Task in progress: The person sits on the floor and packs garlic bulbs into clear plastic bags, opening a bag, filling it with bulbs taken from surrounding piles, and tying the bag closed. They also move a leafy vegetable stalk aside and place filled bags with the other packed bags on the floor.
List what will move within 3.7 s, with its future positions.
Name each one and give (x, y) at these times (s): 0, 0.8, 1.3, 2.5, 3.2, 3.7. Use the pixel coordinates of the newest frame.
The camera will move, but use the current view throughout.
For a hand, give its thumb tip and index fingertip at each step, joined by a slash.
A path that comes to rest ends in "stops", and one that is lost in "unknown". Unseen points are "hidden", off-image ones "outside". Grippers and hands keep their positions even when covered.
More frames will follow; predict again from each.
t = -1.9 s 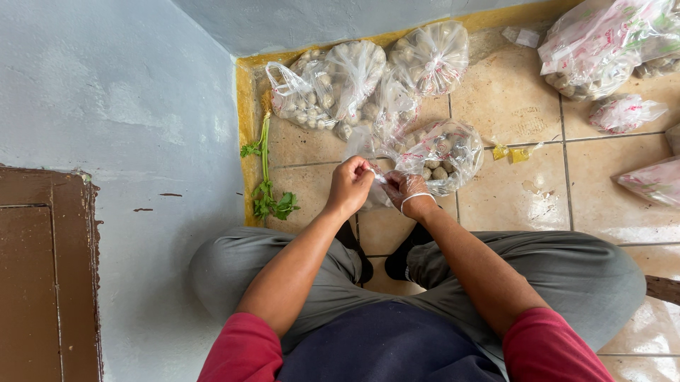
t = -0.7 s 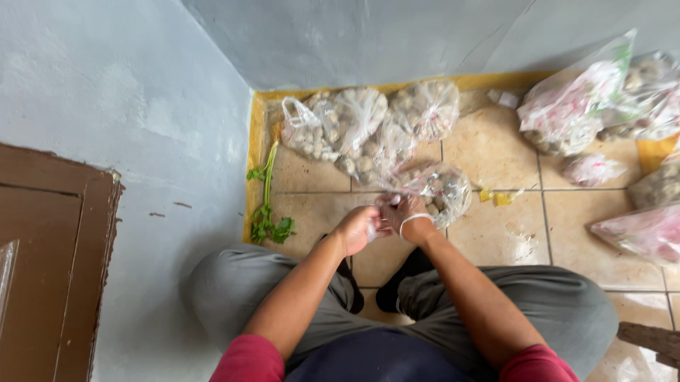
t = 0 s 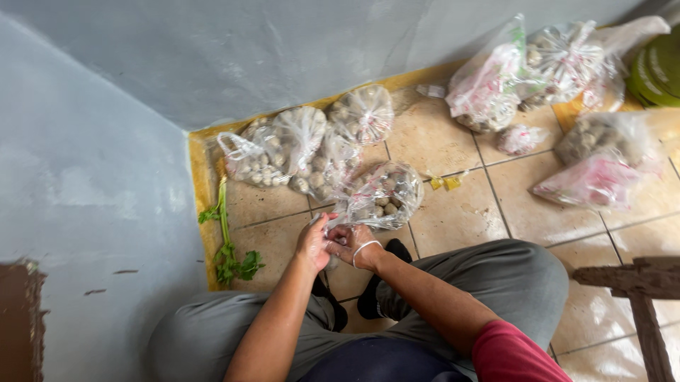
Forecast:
knotted clear plastic bag of pale bulbs: (333, 244) (331, 249) (333, 250) (330, 244) (296, 237) (230, 217)
left hand: (325, 215)/(335, 218) (317, 220)/(327, 216) (314, 213)/(325, 208) (315, 235)/(319, 226) (275, 226)/(275, 223) (386, 232)/(381, 203)
right hand: (328, 244)/(332, 237) (330, 238)/(334, 242) (332, 237)/(332, 233) (350, 224)/(357, 226) (381, 198)/(377, 184) (419, 153)/(422, 134)

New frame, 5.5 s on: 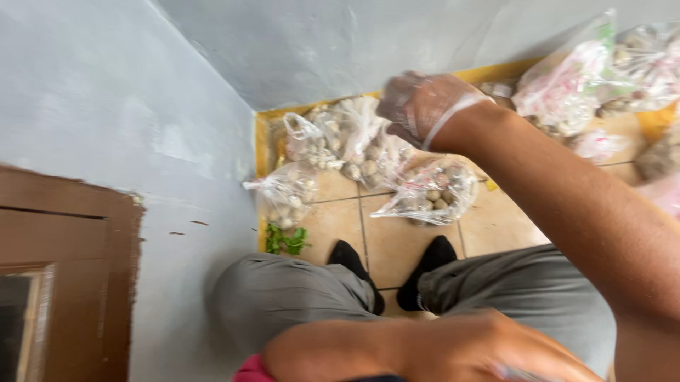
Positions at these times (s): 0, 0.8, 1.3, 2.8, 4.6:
open clear plastic bag of bulbs with red print: (438, 191) (435, 193) (438, 194) (448, 196) (427, 206)
right hand: (394, 130)/(388, 108) (458, 207)/(474, 195) (473, 186)/(467, 190) (451, 243)/(455, 243) (460, 235)/(456, 232)

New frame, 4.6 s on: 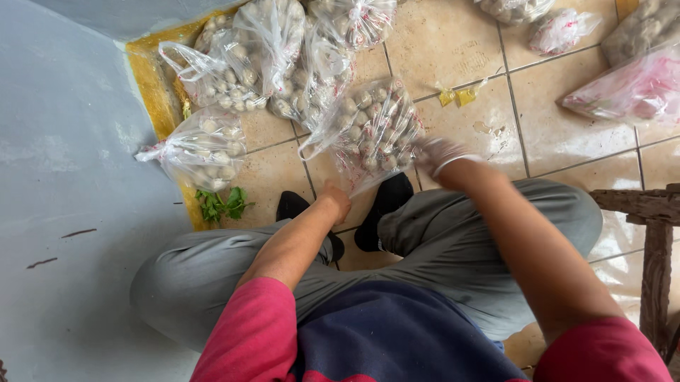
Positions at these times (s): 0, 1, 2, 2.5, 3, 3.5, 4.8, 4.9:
left hand: (340, 219)/(340, 213) (370, 190)/(378, 168) (366, 183)/(371, 166) (362, 174)/(368, 160) (360, 168)/(372, 149) (367, 171)/(375, 148) (380, 174)/(384, 151) (381, 171)/(383, 145)
right hand: (412, 159)/(407, 155) (382, 188)/(382, 161) (381, 211)/(379, 193) (377, 183)/(372, 159) (375, 189)/(371, 161) (371, 183)/(379, 157) (393, 155)/(398, 126) (393, 156)/(397, 127)

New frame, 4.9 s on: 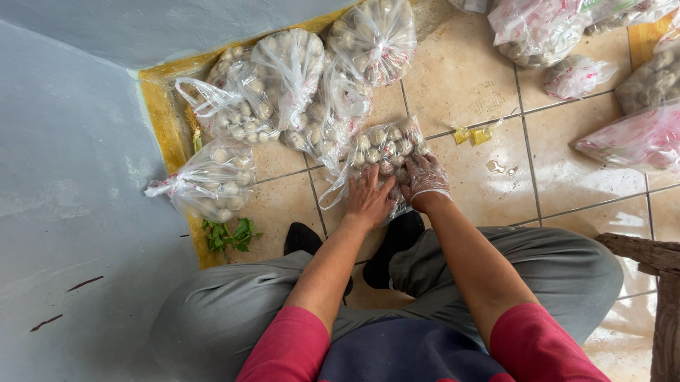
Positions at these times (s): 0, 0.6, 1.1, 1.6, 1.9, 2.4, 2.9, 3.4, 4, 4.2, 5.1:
open clear plastic bag of bulbs with red print: (389, 157) (388, 160) (387, 159) (385, 159) (386, 161) (386, 164) (392, 166) (390, 165) (391, 161) (394, 165) (391, 204)
left hand: (392, 204)/(394, 178) (397, 203)/(400, 174) (397, 203)/(399, 175) (396, 191)/(391, 165) (397, 191)/(392, 161) (400, 192)/(394, 163) (397, 192)/(389, 171) (376, 193)/(375, 182) (336, 187)/(333, 174) (351, 176)/(358, 168) (349, 194)/(355, 182)
right hand: (403, 188)/(409, 159) (405, 188)/(408, 162) (405, 178)/(408, 161) (400, 170)/(413, 155) (400, 169)/(413, 154) (402, 148)/(402, 127) (384, 161)/(378, 141) (378, 170)/(382, 168) (383, 228)/(375, 217) (379, 229)/(371, 223) (434, 189)/(449, 193)

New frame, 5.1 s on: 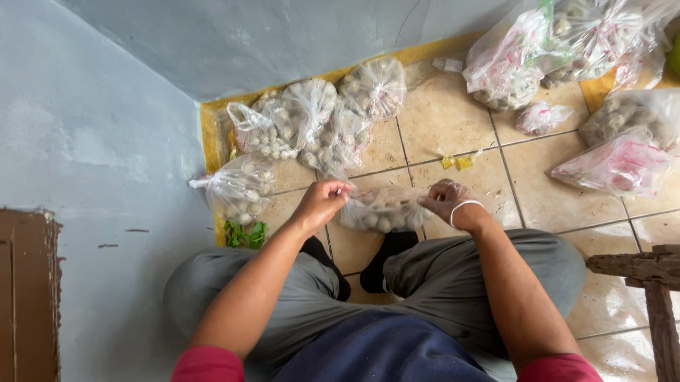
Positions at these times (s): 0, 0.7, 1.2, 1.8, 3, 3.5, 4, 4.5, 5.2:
open clear plastic bag of bulbs with red print: (385, 209) (384, 196) (383, 197) (377, 195) (370, 196) (394, 189) (396, 192) (404, 186) (392, 185)
left hand: (349, 197)/(354, 188) (343, 203)/(349, 181) (390, 227)/(385, 227) (382, 224)/(378, 220) (382, 212)/(383, 211) (365, 187)/(371, 184) (369, 196)/(373, 188) (385, 162)/(393, 165) (314, 187)/(311, 192)
right hand: (420, 199)/(435, 204) (412, 229)/(426, 223) (395, 231)/(384, 212) (385, 224)/(383, 216) (394, 213)/(398, 202) (436, 195)/(441, 190) (430, 206)/(439, 201) (442, 171)/(450, 172) (392, 227)/(391, 223)

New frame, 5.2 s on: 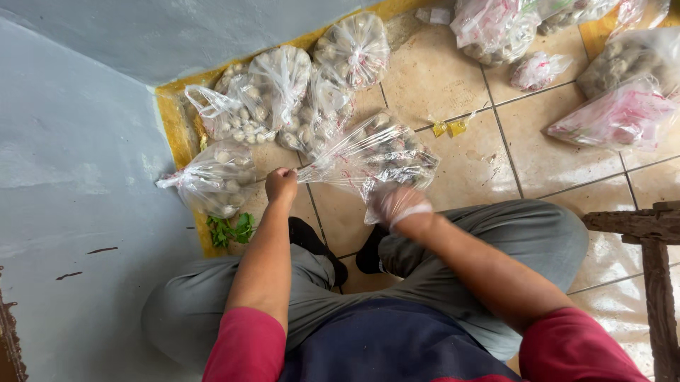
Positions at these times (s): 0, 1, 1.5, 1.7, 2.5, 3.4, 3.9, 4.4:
left hand: (297, 166)/(294, 171) (305, 174)/(301, 177) (340, 179)/(330, 165) (329, 182)/(327, 182) (332, 190)/(333, 170) (372, 200)/(384, 180) (381, 200)/(394, 179) (382, 202)/(392, 175)
right hand: (384, 203)/(383, 198) (366, 164)/(384, 138) (403, 143)/(413, 134) (408, 140)/(414, 141) (363, 217)/(367, 207) (375, 202)/(384, 177) (394, 192)/(402, 176) (398, 183)/(406, 161)

